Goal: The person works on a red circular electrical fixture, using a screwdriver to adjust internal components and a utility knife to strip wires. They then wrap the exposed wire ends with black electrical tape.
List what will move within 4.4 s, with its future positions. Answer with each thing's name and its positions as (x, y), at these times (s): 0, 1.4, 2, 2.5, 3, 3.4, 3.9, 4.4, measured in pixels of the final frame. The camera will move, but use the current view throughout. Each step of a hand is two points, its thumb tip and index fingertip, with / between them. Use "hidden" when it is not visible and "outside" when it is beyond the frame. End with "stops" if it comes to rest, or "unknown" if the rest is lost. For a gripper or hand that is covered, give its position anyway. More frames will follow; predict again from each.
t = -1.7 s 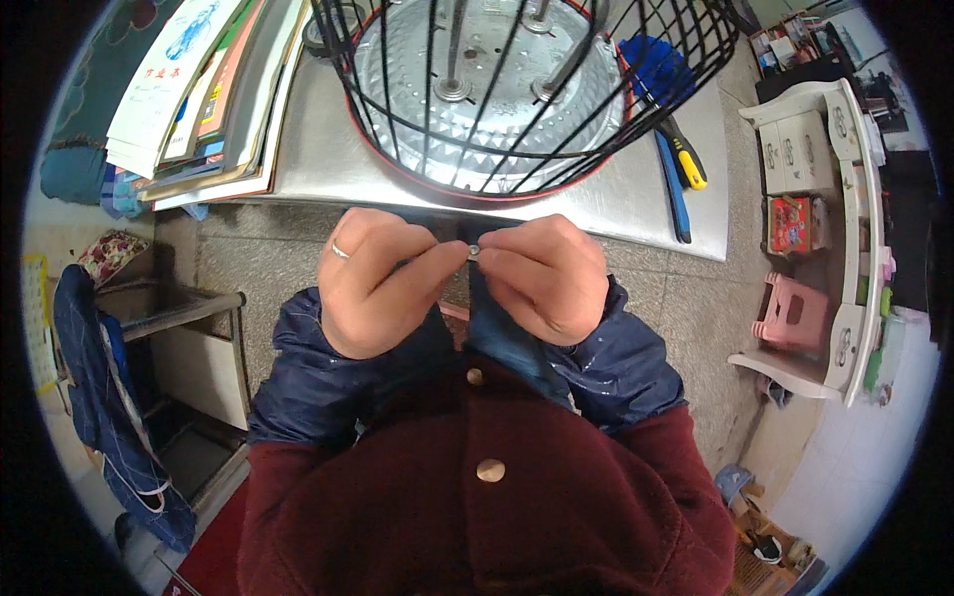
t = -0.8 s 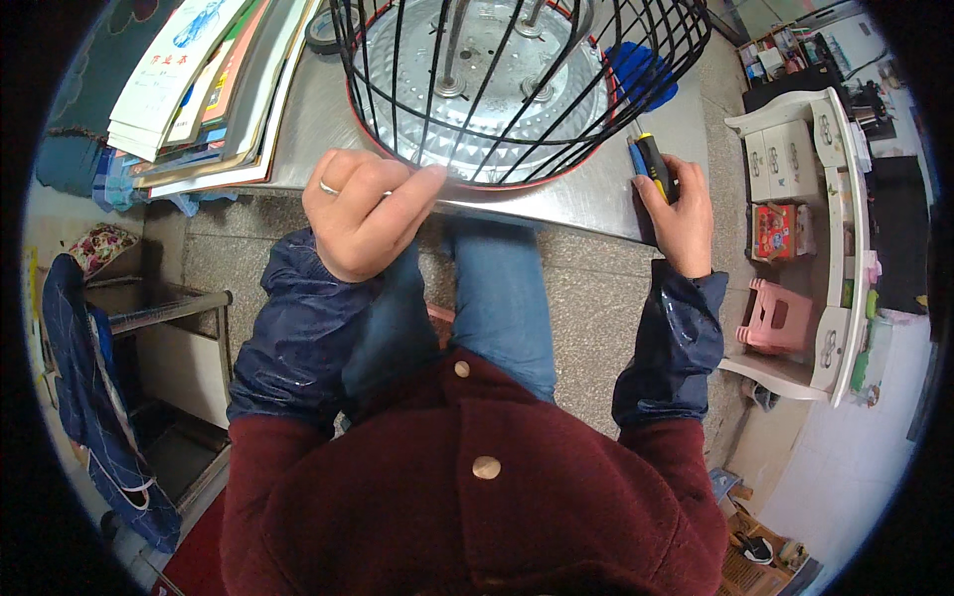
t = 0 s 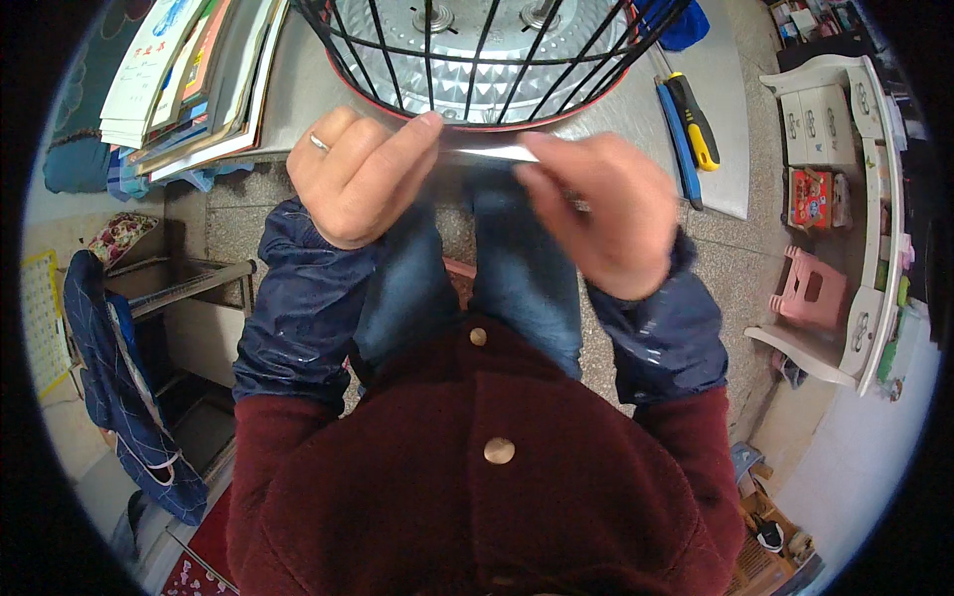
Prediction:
small metal clip with screw: hidden (451, 136) (422, 133) (424, 135) (416, 131) (406, 141) (415, 145) (419, 140)
left hand: (417, 133)/(438, 112) (420, 145)/(425, 125) (395, 144)/(403, 122) (381, 153)/(418, 125) (388, 142)/(403, 123) (397, 154)/(398, 121) (403, 148)/(417, 117) (406, 146)/(417, 121)
right hand: (526, 181)/(529, 149) (458, 147)/(458, 147) (478, 185)/(477, 173) (442, 204)/(435, 147) (423, 199)/(430, 125) (419, 203)/(433, 124) (456, 224)/(465, 170) (707, 158)/(738, 141)

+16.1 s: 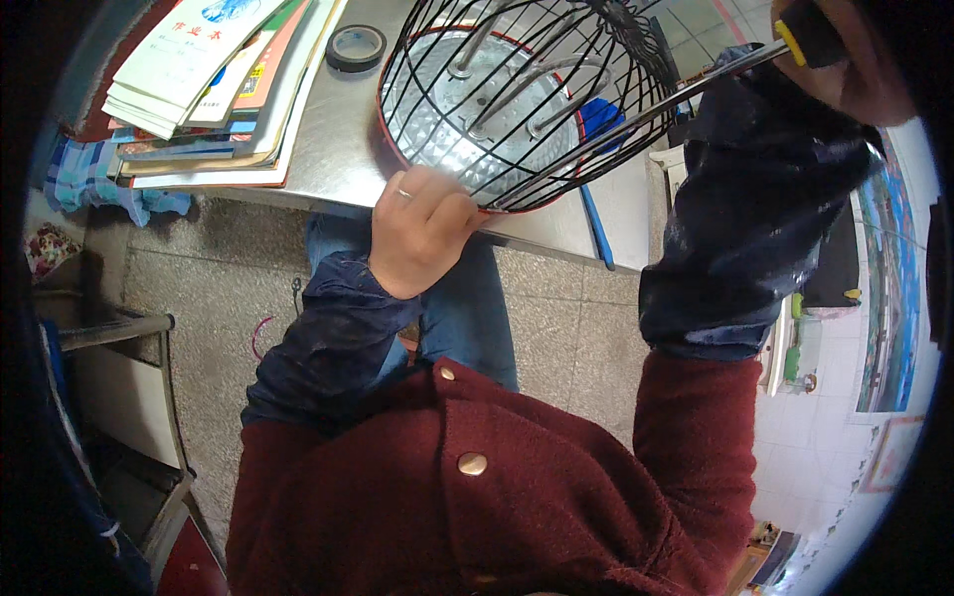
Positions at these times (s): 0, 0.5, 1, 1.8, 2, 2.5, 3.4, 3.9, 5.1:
red round heater with black wire cage: (499, 107) (501, 109) (503, 105) (556, 54) (571, 59) (569, 77) (305, 455) (346, 321) (357, 311)
black and yellow screwdriver: hidden hidden (847, 194) (588, 151) (596, 153) stops
left hand: (470, 211)/(463, 213) (472, 213)/(455, 211) (455, 207)/(464, 197) (471, 61)/(467, 35) (490, 11)/outside outside (209, 532)/(193, 491) (264, 259)/(271, 260) (399, 325)/(400, 314)

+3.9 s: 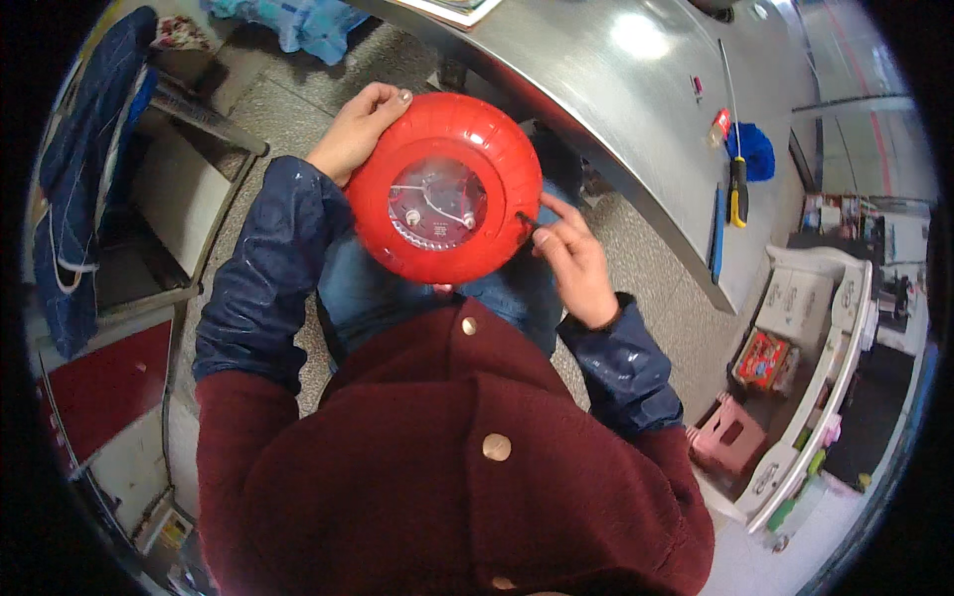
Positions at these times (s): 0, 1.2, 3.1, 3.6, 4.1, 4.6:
blue utility knife: (717, 232) (712, 216) (540, 249) stops
left hand: (400, 96)/(404, 106) (491, 217)/(499, 205) (521, 225)/(525, 213) stops
right hand: (536, 235)/(531, 243) (709, 235)/(718, 216) (538, 261)/(525, 263) (534, 262)/(521, 264) stops

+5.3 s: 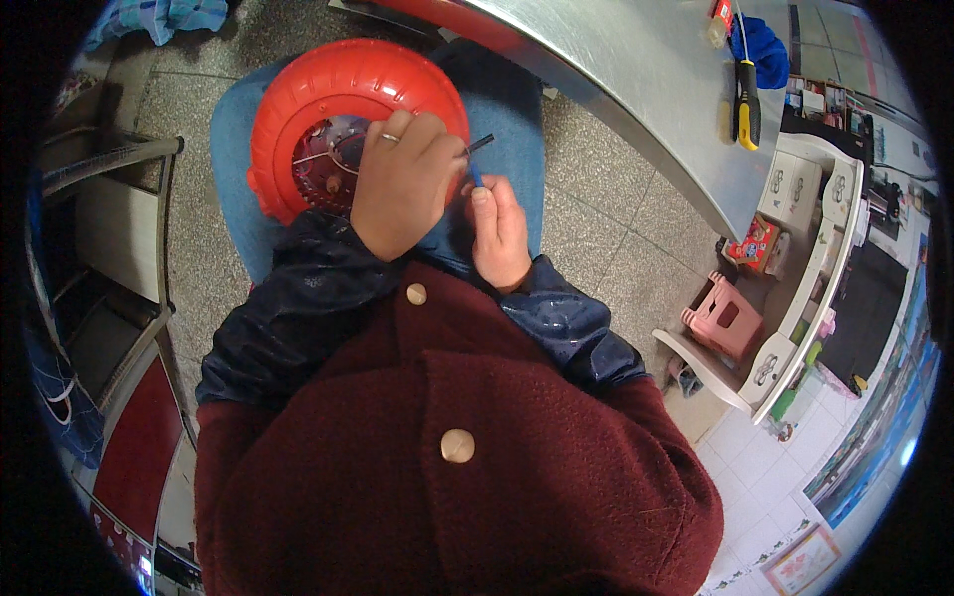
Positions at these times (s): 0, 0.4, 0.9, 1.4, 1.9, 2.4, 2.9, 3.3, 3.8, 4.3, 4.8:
right hand: (473, 189)/(466, 188) (480, 188)/(476, 182) (476, 184)/(472, 176) (482, 185)/(478, 179) (482, 179)/(475, 173) (486, 182)/(482, 177) (488, 201)/(486, 197) (485, 192)/(486, 193) (483, 199)/(475, 213) (483, 203)/(464, 221) (482, 207)/(466, 223)

